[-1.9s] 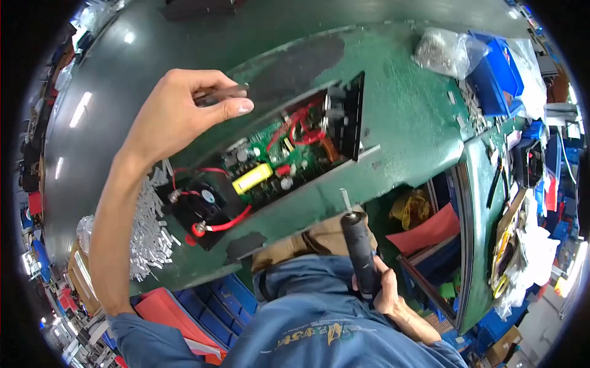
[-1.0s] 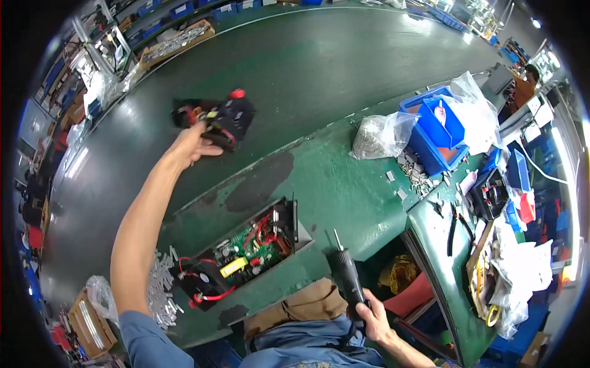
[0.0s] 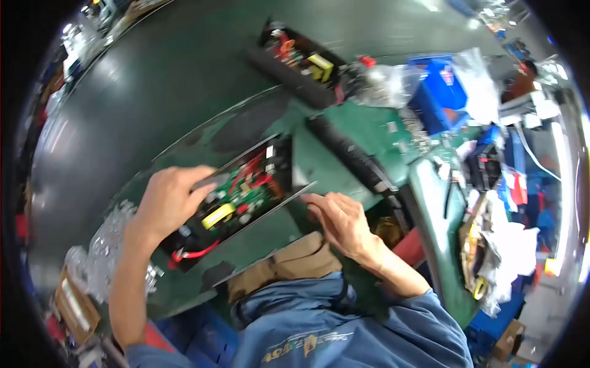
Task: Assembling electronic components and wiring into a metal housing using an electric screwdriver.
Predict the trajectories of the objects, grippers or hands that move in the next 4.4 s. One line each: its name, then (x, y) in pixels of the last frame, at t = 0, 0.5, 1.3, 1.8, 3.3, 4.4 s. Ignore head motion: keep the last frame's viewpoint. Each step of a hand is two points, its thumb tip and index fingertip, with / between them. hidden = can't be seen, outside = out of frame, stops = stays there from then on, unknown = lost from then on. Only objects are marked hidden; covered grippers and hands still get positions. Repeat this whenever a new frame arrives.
black electric screwdriver: (350, 155) (350, 155) (350, 155) (350, 155) (350, 155) (371, 223)
metal tweezers: (210, 181) (131, 195) hidden hidden (235, 219) (248, 215)
left hand: (209, 189)/(208, 174) (144, 194)/(139, 193) (113, 254)/(116, 248) (194, 263)/(209, 249) (244, 223)/(235, 218) (257, 220)/(246, 211)
right hand: (314, 210)/(303, 197) (384, 171)/(382, 152) (287, 238)/(277, 220) (253, 250)/(243, 240) (374, 175)/(370, 155) (365, 250)/(361, 239)

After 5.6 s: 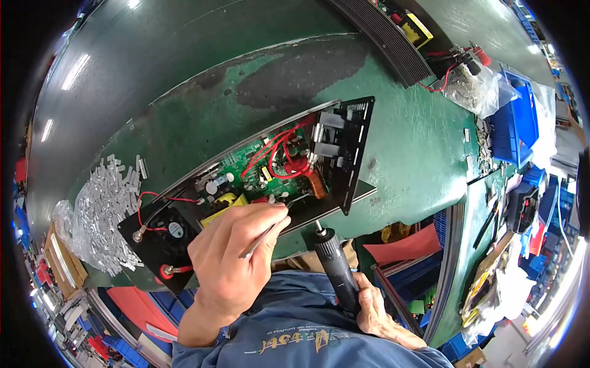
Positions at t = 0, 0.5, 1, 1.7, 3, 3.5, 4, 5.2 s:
black electric screwdriver: (339, 271) (338, 270) (335, 274) (335, 273) (337, 277) (336, 278) (339, 278) (423, 142)
metal tweezers: (272, 227) (264, 227) (257, 222) (263, 225) (195, 342) (299, 250) (299, 253) (279, 297)
left hand: (278, 221)/(273, 210) (278, 219)/(273, 209) (275, 217)/(268, 208) (277, 219)/(269, 209) (243, 286)/(234, 261) (274, 241)/(286, 209) (277, 237)/(290, 210) (299, 269)/(290, 268)
right hand: (367, 293)/(338, 276) (368, 293)/(338, 278) (359, 294)/(342, 276) (363, 294)/(339, 276) (335, 314)/(329, 283) (360, 294)/(329, 288) (364, 268)/(308, 289) (421, 176)/(433, 145)

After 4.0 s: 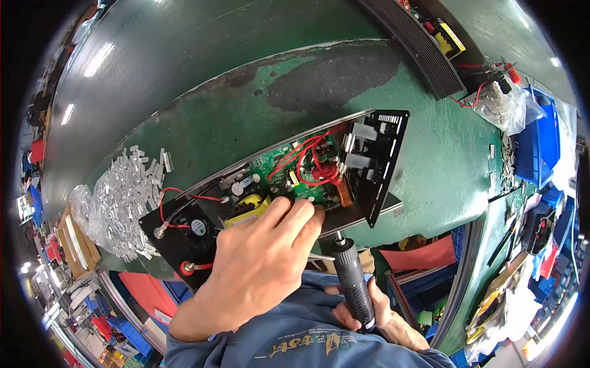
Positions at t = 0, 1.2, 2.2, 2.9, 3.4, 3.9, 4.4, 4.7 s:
black electric screwdriver: (353, 283) (453, 165) hidden hidden (422, 240) (466, 183) (438, 214) (385, 259)
metal tweezers: (318, 258) (296, 301) (215, 297) (160, 288) (184, 282) (216, 264) (261, 249) (242, 247)
small silver metal strip: hidden hidden hidden (146, 256) (252, 281) (285, 236) (318, 218) hidden
left hand: (298, 241)/(313, 215) (318, 275)/(310, 274) (216, 298)/(232, 291) (160, 290)/(162, 281) (195, 292)/(185, 268) (220, 258)/(215, 249) (273, 245)/(269, 235) (257, 238)/(251, 230)
right hand: (379, 276)/(321, 291) (445, 193)/(459, 164) (150, 166)/(146, 160) (134, 254)/(129, 243) (273, 272)/(261, 258) (459, 211)/(473, 189) (404, 245)/(438, 212) (360, 296)/(366, 274)

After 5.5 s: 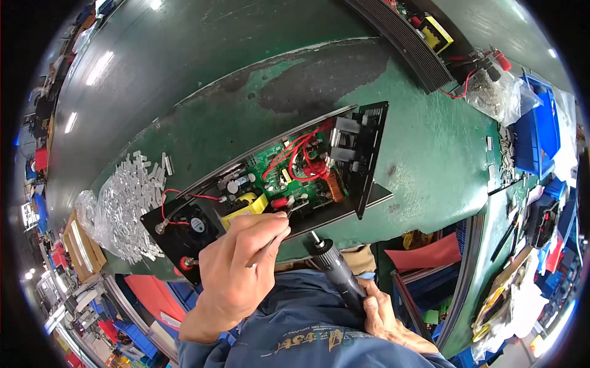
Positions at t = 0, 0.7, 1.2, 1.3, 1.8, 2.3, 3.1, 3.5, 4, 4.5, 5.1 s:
open black inverter housing with circuit board: (272, 184) (272, 184) (272, 184) (272, 184) (272, 184) (272, 184) (272, 184) (272, 184) (269, 183) (260, 185) (150, 36)
black electric screwdriver: (341, 276) (339, 279) (337, 276) (336, 276) (337, 276) (337, 279) (338, 283) (337, 283) (333, 281) (342, 280) (410, 251)
metal tweezers: (267, 244) (267, 242) (270, 240) (270, 241) (267, 241) (272, 242) (274, 251) (305, 250) (313, 263) (306, 256) (122, 30)
left hand: (281, 232)/(277, 220) (280, 230)/(279, 221) (282, 228)/(283, 220) (282, 229)/(283, 220) (281, 228)/(280, 219) (284, 234)/(285, 220) (283, 236)/(282, 223) (283, 249)/(290, 223) (282, 247)/(290, 221) (280, 237)/(278, 226) (132, 33)/(130, 32)
right hand: (360, 298)/(350, 279) (356, 300)/(343, 281) (353, 300)/(345, 279) (353, 301)/(346, 279) (354, 300)/(344, 278) (370, 294)/(333, 291) (375, 288)/(330, 292) (374, 297)/(333, 295) (364, 293)/(329, 288) (371, 286)/(332, 279) (389, 269)/(410, 236)

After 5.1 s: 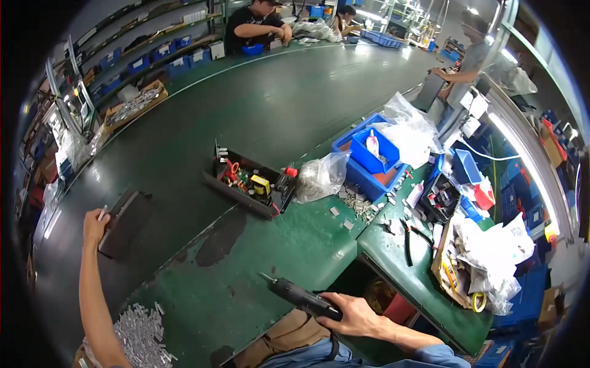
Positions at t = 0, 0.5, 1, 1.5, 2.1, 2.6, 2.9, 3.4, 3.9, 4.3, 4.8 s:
open black inverter housing with circuit board: (124, 224) (79, 287) stops
open black inverter housing with circuit board: (251, 182) (251, 182) (252, 181) (221, 173) (228, 303) (228, 308) (225, 309) (222, 297) (225, 302) (245, 295) (243, 289)
black electric screwdriver: (306, 299) (294, 252) stops
metal tweezers: (102, 213) (160, 232) (252, 187) (203, 174) (216, 322) (195, 322) (182, 322) (196, 286) (196, 284) (204, 298) (200, 322)
left hand: (110, 218)/(107, 215) (163, 228)/(162, 223) (250, 183)/(253, 206) (199, 182)/(196, 199) (217, 320)/(214, 333) (195, 318)/(191, 303) (194, 314)/(181, 301) (196, 291)/(195, 274) (202, 289)/(203, 284) (206, 301)/(203, 292) (224, 316)/(205, 308)
right hand: (317, 320)/(320, 295) (333, 243)/(341, 231) (349, 252)/(353, 241) (315, 272)/(320, 246) (318, 272)/(318, 257) (298, 320)/(291, 311) (294, 317)/(288, 307) (268, 345)/(253, 336) (284, 305)/(276, 297) (307, 328)/(307, 313) (310, 294)/(312, 273)

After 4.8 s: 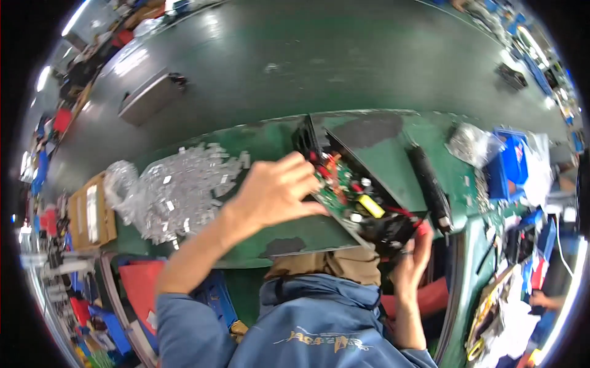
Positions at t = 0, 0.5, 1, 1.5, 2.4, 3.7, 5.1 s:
metal tweezers: (291, 203) (267, 226) (206, 190) (234, 194) (326, 209) (346, 231) (347, 221)
left hand: (321, 210)/(309, 190) (270, 209)/(262, 208) (213, 184)/(205, 184) (253, 213)/(249, 211) (340, 217)/(335, 204) (354, 219)/(361, 207) (356, 215)/(359, 205)
right hand: (404, 239)/(416, 220) (441, 201)/(441, 188) (399, 229)/(397, 212) (322, 252)/(328, 219) (370, 229)/(370, 219) (418, 235)/(424, 225) (370, 232)/(381, 229)

